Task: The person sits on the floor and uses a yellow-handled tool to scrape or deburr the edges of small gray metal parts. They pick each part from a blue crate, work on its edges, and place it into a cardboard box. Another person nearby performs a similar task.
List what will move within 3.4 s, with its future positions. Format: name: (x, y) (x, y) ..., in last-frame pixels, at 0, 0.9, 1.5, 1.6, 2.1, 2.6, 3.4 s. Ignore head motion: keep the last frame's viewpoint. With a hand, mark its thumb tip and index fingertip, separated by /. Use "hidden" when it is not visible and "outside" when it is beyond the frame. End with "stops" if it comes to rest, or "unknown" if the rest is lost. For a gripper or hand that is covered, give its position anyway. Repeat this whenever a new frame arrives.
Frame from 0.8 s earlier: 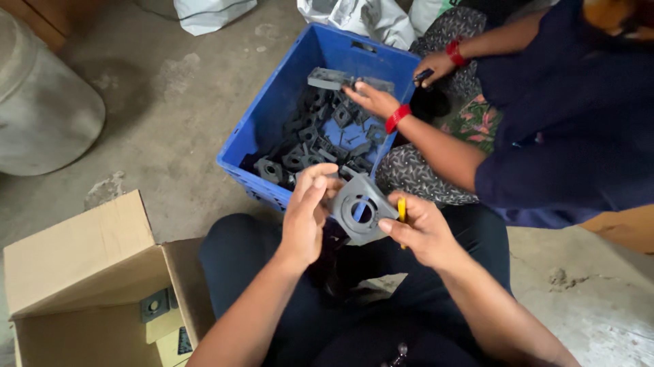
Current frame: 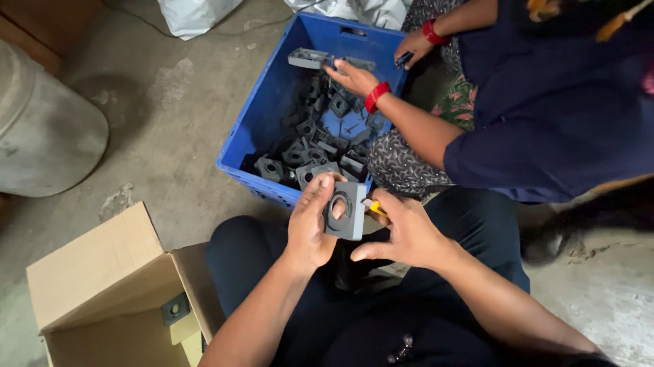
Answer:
gray square part with round hole: (345, 210) (345, 207) (343, 205) (343, 207) (341, 205) (358, 222) (343, 234)
yellow-handled knife: (377, 208) (372, 209) (369, 217) (372, 209) (368, 226) (397, 215) (374, 218)
left hand: (326, 177)/(341, 182) (321, 181)/(335, 189) (320, 179)/(332, 188) (321, 180)/(334, 186) (317, 180)/(332, 187) (336, 189)/(345, 177) (336, 190)/(350, 207)
right hand: (356, 260)/(371, 207) (351, 246)/(368, 204) (350, 241)/(355, 211) (352, 245)/(359, 202) (352, 242)/(352, 225) (381, 205)/(374, 214) (365, 278)/(361, 217)

